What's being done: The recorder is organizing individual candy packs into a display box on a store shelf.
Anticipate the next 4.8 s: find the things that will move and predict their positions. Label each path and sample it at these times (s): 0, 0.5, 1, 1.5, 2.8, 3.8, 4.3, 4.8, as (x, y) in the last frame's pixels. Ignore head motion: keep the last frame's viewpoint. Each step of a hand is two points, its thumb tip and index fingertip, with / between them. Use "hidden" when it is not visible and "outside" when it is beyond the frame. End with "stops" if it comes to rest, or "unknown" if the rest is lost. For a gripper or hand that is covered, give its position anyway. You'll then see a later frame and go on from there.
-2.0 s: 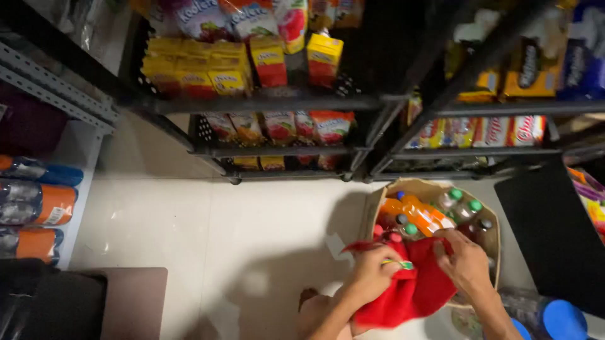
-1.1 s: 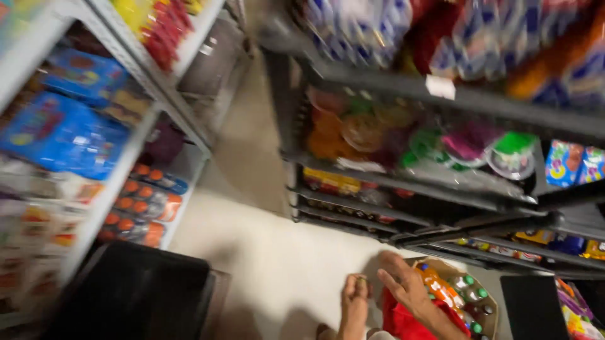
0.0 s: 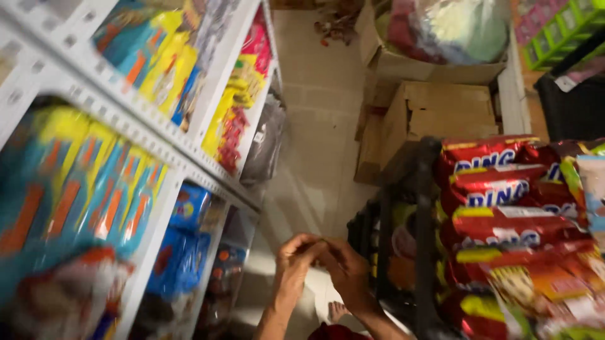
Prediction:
small green and pink packet: hidden (285, 158) (290, 68) outside outside outside outside outside
left hand: (321, 245)/(321, 242) (284, 159)/(287, 157) (288, 71)/(290, 68) (303, 6)/(302, 9) outside outside outside outside
right hand: (324, 254)/(323, 243) (288, 169)/(292, 165) (293, 68)/(292, 65) outside outside outside outside outside

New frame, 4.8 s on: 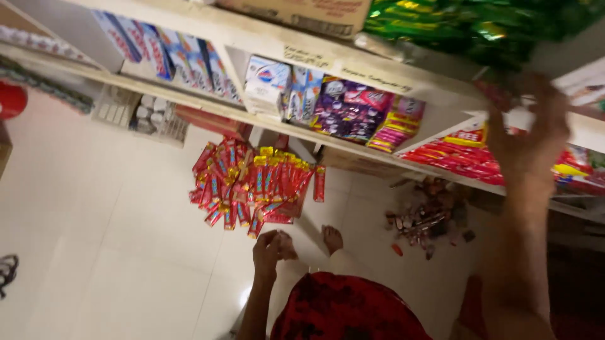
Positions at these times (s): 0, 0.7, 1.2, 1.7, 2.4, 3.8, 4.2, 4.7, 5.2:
left hand: (277, 235)/(277, 232) (261, 254)/(262, 250) (253, 259)/(254, 257) (258, 238)/(259, 237) (258, 225)/(262, 223) (281, 196)/(276, 188) (259, 258)/(260, 256) (230, 256)/(231, 251) (220, 245)/(221, 243)
right hand: (495, 108)/(515, 88) (314, 188)/(319, 185) (301, 211)/(300, 201) (278, 196)/(291, 185) (290, 194)/(292, 194) (286, 192)/(288, 182) (302, 217)/(300, 207) (288, 221)/(288, 217) (247, 230)/(245, 219)

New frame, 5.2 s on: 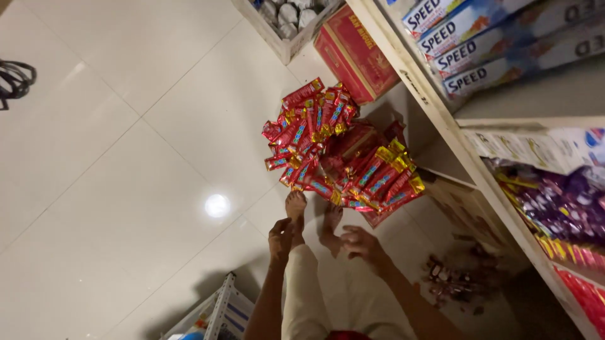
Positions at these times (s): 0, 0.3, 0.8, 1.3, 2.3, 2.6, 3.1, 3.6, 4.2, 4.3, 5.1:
red Hapee sachet: hidden hidden hidden hidden (315, 155) (300, 155) (318, 171) (352, 198) (386, 191) (393, 180) (478, 204)
strip of red Hapee sachets: hidden hidden hidden hidden hidden hidden hidden (328, 252) (331, 260) (332, 255) (367, 293)
left hand: (292, 224)/(291, 218) (292, 185)/(292, 183) (302, 146)/(295, 136) (303, 138)/(287, 130) (308, 167)/(306, 167) (297, 173)/(296, 171) (312, 198)/(311, 196) (332, 219)/(331, 215) (347, 229)/(355, 216) (351, 226)/(354, 216) (381, 270)/(375, 268)
right hand: (349, 245)/(347, 226) (343, 218)/(335, 213) (334, 189)/(327, 181) (330, 185)/(324, 172) (332, 183)/(330, 179) (349, 184)/(344, 186) (357, 213)/(364, 180) (353, 215)/(352, 194) (408, 246)/(399, 198) (410, 230)/(405, 185) (558, 134)/(604, 66)

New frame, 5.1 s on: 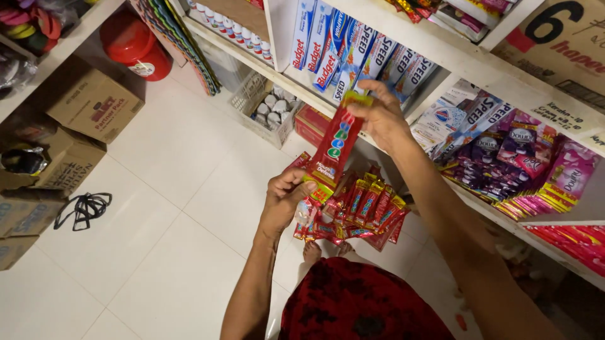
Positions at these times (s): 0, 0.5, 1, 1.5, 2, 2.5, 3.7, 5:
red Hapee sachet: (338, 140) (345, 171) (372, 181) (388, 153) (386, 153) (401, 161) (411, 148) (396, 146)
strip of red Hapee sachets: (312, 200) (330, 201) (333, 206) (340, 200) (341, 198) (345, 198) (350, 193) (362, 139)
left hand: (314, 185)/(310, 185) (328, 193)/(332, 189) (332, 197)/(334, 197) (332, 188)/(337, 188) (336, 182)/(338, 186) (341, 183)/(344, 184) (357, 195)/(360, 191) (373, 147)/(373, 134)
right hand: (348, 105)/(355, 82) (340, 185)/(326, 173) (344, 198)/(346, 189) (348, 188)/(346, 179) (347, 185)/(349, 177) (363, 192)/(355, 177) (374, 192)/(373, 176) (372, 150)/(376, 154)

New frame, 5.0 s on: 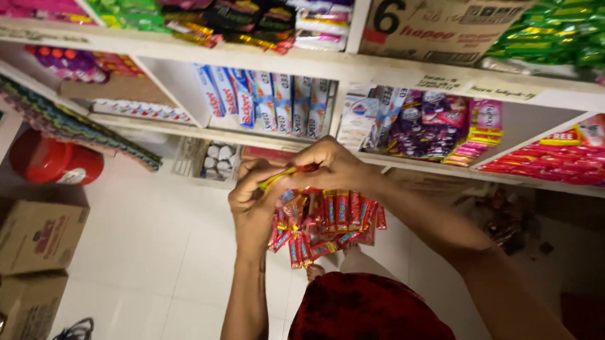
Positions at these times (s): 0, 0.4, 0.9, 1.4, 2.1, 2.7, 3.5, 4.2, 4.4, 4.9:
red Hapee sachet: (310, 170) (354, 147) (362, 109) (364, 86) (390, 40) outside outside hidden hidden hidden
strip of red Hapee sachets: (275, 179) (298, 152) (305, 109) (315, 87) (322, 82) (328, 87) (335, 71) (375, 22) (377, 9) (373, 14)
left hand: (288, 182)/(282, 171) (314, 179)/(320, 175) (348, 148)/(341, 133) (364, 134)/(354, 123) (355, 127)/(351, 126) (350, 138)/(353, 130) (352, 127)/(358, 111) (384, 85)/(387, 64) (386, 76)/(387, 53) (383, 79)/(386, 56)
right hand: (289, 184)/(297, 184) (310, 125)/(310, 133) (356, 89)/(357, 73) (367, 112)/(355, 97) (396, 47)/(406, 32) outside outside (363, 21)/(367, 14) (368, 29)/(371, 19) (361, 34)/(360, 15)

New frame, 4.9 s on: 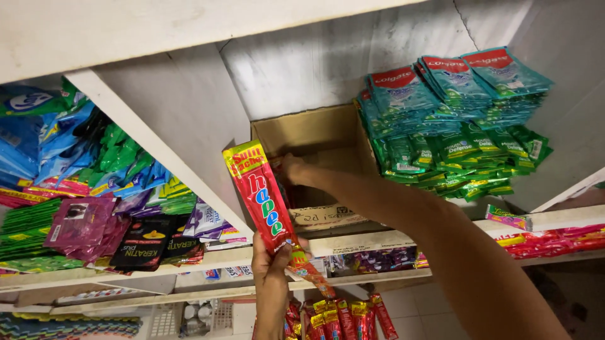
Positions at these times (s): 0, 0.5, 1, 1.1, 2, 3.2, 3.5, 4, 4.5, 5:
strip of red Hapee sachets: (262, 198) (260, 197) (261, 191) (263, 191) (323, 217) (358, 298) (376, 293) (369, 297) (384, 278) (378, 261)
left hand: (288, 246)/(284, 227) (284, 246)/(279, 226) (284, 241)/(278, 221) (287, 242)/(283, 222) (315, 301)/(317, 292) (327, 322)/(331, 316) (324, 312)/(325, 322) (323, 307)/(318, 322) (345, 316)/(349, 303) (345, 296)/(348, 294)
right hand: (284, 177)/(279, 161) (281, 180)/(266, 165) (273, 171)/(252, 146) (264, 193)/(248, 166) (321, 178)/(325, 129) (336, 327)/(339, 308) (341, 319)/(350, 309) (341, 317)/(348, 311) (357, 311)/(359, 293) (360, 301)/(361, 285)

